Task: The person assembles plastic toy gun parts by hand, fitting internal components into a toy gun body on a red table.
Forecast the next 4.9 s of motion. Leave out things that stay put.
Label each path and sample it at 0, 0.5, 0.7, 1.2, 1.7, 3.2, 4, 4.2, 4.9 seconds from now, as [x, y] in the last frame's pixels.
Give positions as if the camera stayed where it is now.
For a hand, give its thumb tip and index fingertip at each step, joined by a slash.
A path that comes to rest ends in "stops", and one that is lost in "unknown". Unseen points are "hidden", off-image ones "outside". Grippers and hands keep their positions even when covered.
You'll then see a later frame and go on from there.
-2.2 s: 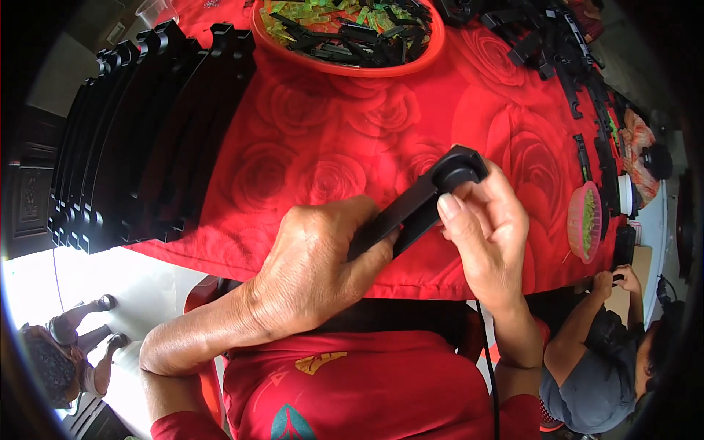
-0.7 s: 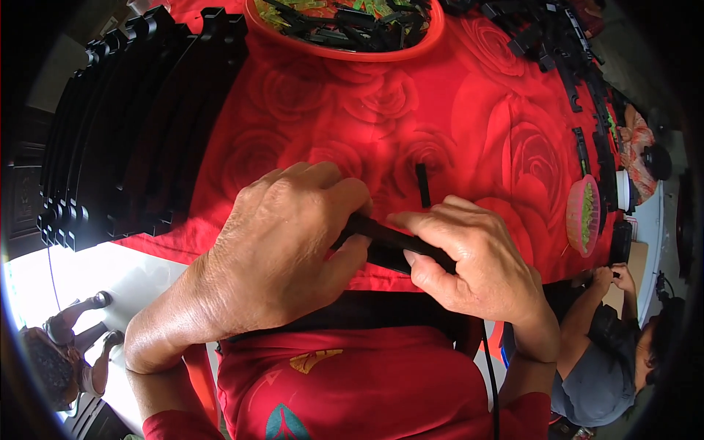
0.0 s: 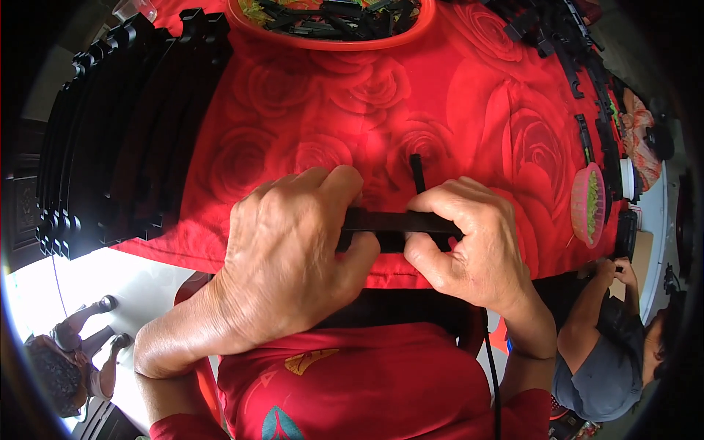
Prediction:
long black plastic toy gun body: [372, 229] [386, 226] [397, 223] [382, 244] [379, 253] [389, 235] [389, 244] [384, 232] [383, 230]
small black plastic strip: [417, 174] [417, 174] [417, 174] [417, 174] [417, 174] [417, 174] [417, 174] [417, 174] [440, 174]
left hand: [346, 238]/[337, 211] [354, 246]/[360, 200] [384, 253]/[379, 190] [360, 268]/[372, 233] [342, 275]/[363, 252] [333, 252]/[354, 210] [350, 263]/[328, 212] [343, 254]/[326, 206] [356, 230]/[360, 208]
right hand: [412, 236]/[422, 219] [411, 231]/[434, 199] [422, 227]/[440, 193] [401, 264]/[414, 229] [411, 265]/[421, 227] [422, 249]/[434, 213] [430, 266]/[431, 240] [435, 237]/[444, 211] [448, 180]/[448, 172]

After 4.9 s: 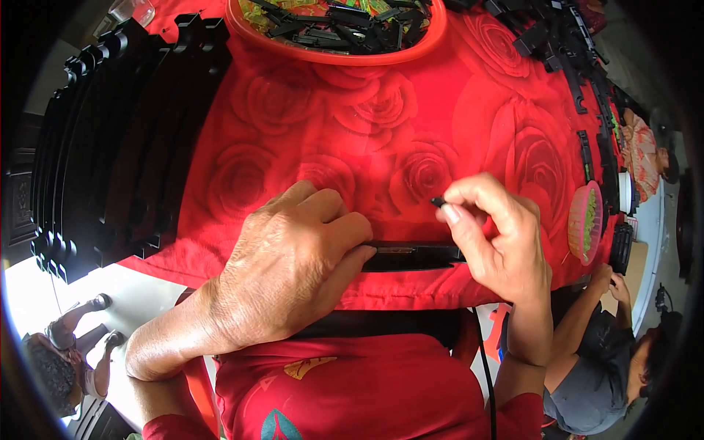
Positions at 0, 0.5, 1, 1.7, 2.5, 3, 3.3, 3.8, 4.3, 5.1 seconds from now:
long black plastic toy gun body: [380, 255] [391, 266] [393, 273] [377, 250] [373, 251] [377, 260] [380, 264] [394, 253] [395, 248] [407, 277]
small black plastic strip: [440, 202] hidden hidden hidden hidden [473, 216] [475, 211] [478, 205] [445, 264] [420, 296]
left hand: [352, 254]/[358, 233] [360, 274]/[368, 249] [362, 284]/[380, 254] [347, 251]/[354, 231] [357, 255]/[364, 227] [353, 266]/[361, 242] [355, 269]/[357, 253] [357, 267]/[367, 239] [368, 260]/[372, 231] [375, 292]/[395, 259]
right hand: [447, 207]/[448, 200] [428, 266]/[424, 253] [439, 284]/[437, 271] [458, 226]/[456, 203] [398, 254]/[391, 233] [387, 263]/[383, 230] [446, 237]/[443, 206] [477, 210]/[484, 200] [460, 264]/[457, 254] [437, 295]/[436, 281]

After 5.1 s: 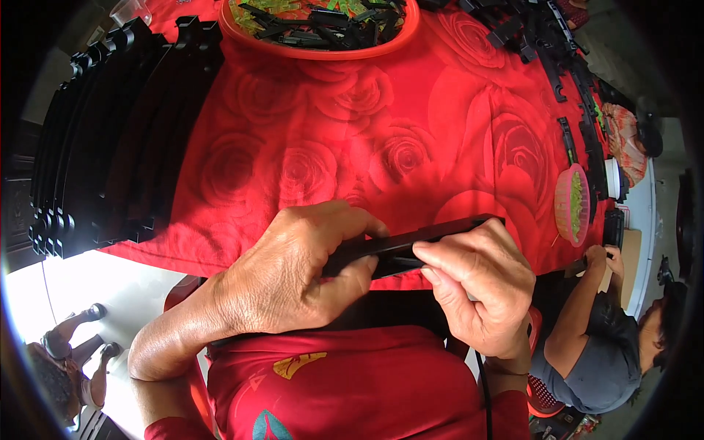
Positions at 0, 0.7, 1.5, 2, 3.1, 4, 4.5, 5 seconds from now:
long black plastic toy gun body: [394, 250] [392, 251] [406, 254] [449, 259] [434, 261] [448, 236] [433, 232] [428, 233]
left hand: [364, 267]/[381, 234] [365, 267]/[381, 237] [367, 268]/[385, 238] [406, 268]/[435, 240] [403, 267]/[412, 247] [409, 243]/[415, 228] [399, 241]/[407, 219] [391, 240]/[398, 229]
right hand: [425, 267]/[422, 248] [408, 261]/[416, 248] [429, 256]/[447, 240] [468, 261]/[491, 248] [451, 270]/[453, 244] [474, 241]/[477, 229] [465, 233]/[466, 236] [457, 233]/[460, 234]

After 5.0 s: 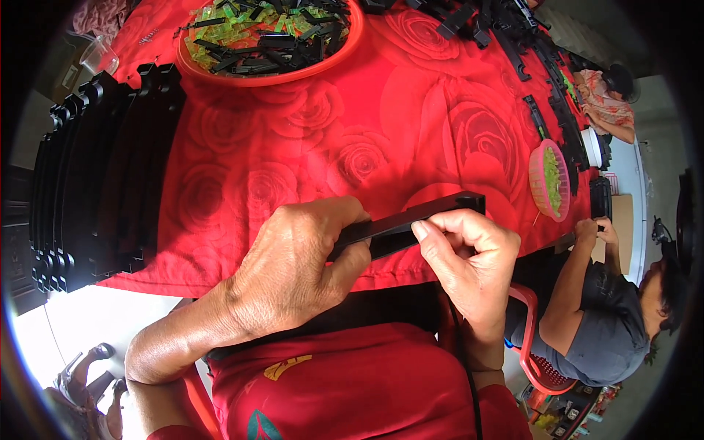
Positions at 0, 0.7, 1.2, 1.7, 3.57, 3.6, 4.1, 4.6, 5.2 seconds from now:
long black plastic toy gun body: [389, 231] [392, 239] [383, 245] [380, 254] [371, 240] [370, 241] [351, 226] [355, 220] [355, 216]
left hand: [354, 243]/[361, 231] [352, 250]/[361, 238] [352, 256]/[360, 245] [353, 268]/[359, 253] [329, 255]/[337, 243] [329, 255]/[337, 243] [319, 250]/[317, 232] [332, 237]/[333, 211] [329, 236]/[326, 219]
right hand: [419, 227]/[422, 228] [417, 238]/[425, 226] [405, 245]/[397, 211] [399, 261]/[394, 243] [395, 236]/[387, 229] [395, 236]/[387, 229] [373, 216]/[368, 225] [364, 226]/[359, 231] [365, 234]/[353, 221]

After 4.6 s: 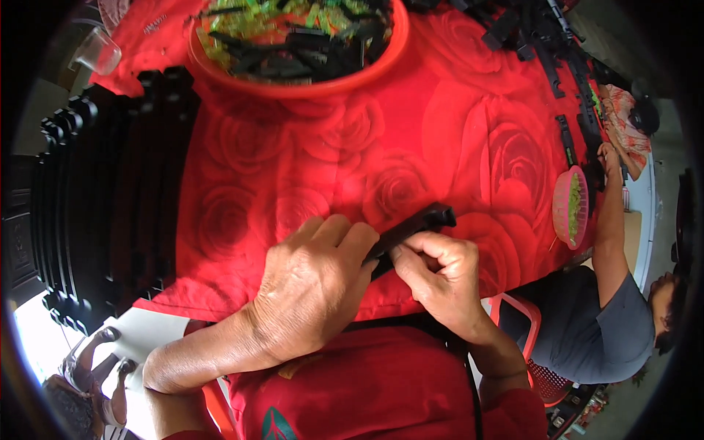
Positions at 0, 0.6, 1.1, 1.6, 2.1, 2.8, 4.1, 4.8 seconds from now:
long black plastic toy gun body: [387, 244] [388, 240] [374, 245] [378, 243] [373, 244] [379, 246] [382, 255] [382, 259]
left hand: [363, 261]/[366, 236] [359, 259]/[358, 244] [357, 258]/[348, 244] [361, 254]/[351, 238] [364, 256]/[357, 238] [361, 259]/[357, 244] [363, 266]/[361, 251] [362, 269]/[359, 253]
right hand: [395, 249]/[389, 253] [396, 260]/[385, 244] [390, 265]/[375, 260] [409, 247]/[406, 226] [396, 242]/[386, 230] [397, 248]/[387, 234] [402, 259]/[396, 245] [403, 260]/[397, 248]

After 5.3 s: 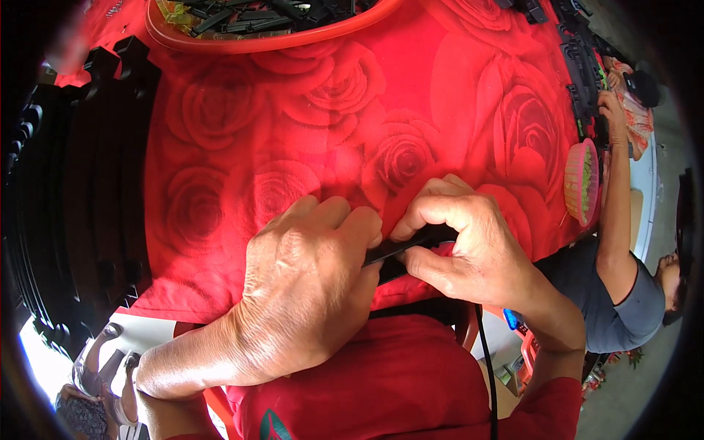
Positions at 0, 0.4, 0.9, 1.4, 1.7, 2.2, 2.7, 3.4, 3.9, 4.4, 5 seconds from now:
long black plastic toy gun body: [385, 253] [388, 254] [386, 252] [388, 254] [389, 257] [380, 282] [385, 285] [380, 276] [384, 272] [384, 273] [388, 221]
left hand: [360, 265]/[359, 244] [362, 270]/[363, 251] [363, 264]/[363, 244] [365, 263]/[364, 245] [364, 268]/[363, 251] [345, 298]/[329, 255] [358, 311]/[348, 283] [354, 290]/[343, 273] [359, 287]/[353, 271] [356, 289]/[361, 266] [368, 230]/[380, 198]
right hand: [411, 254]/[407, 243] [411, 256]/[409, 245] [412, 253]/[406, 242] [411, 252]/[405, 242] [411, 255]/[406, 247] [417, 276]/[426, 270] [425, 279]/[417, 254] [409, 280]/[398, 263] [409, 278]/[399, 262] [419, 276]/[414, 261] [433, 225]/[423, 210]

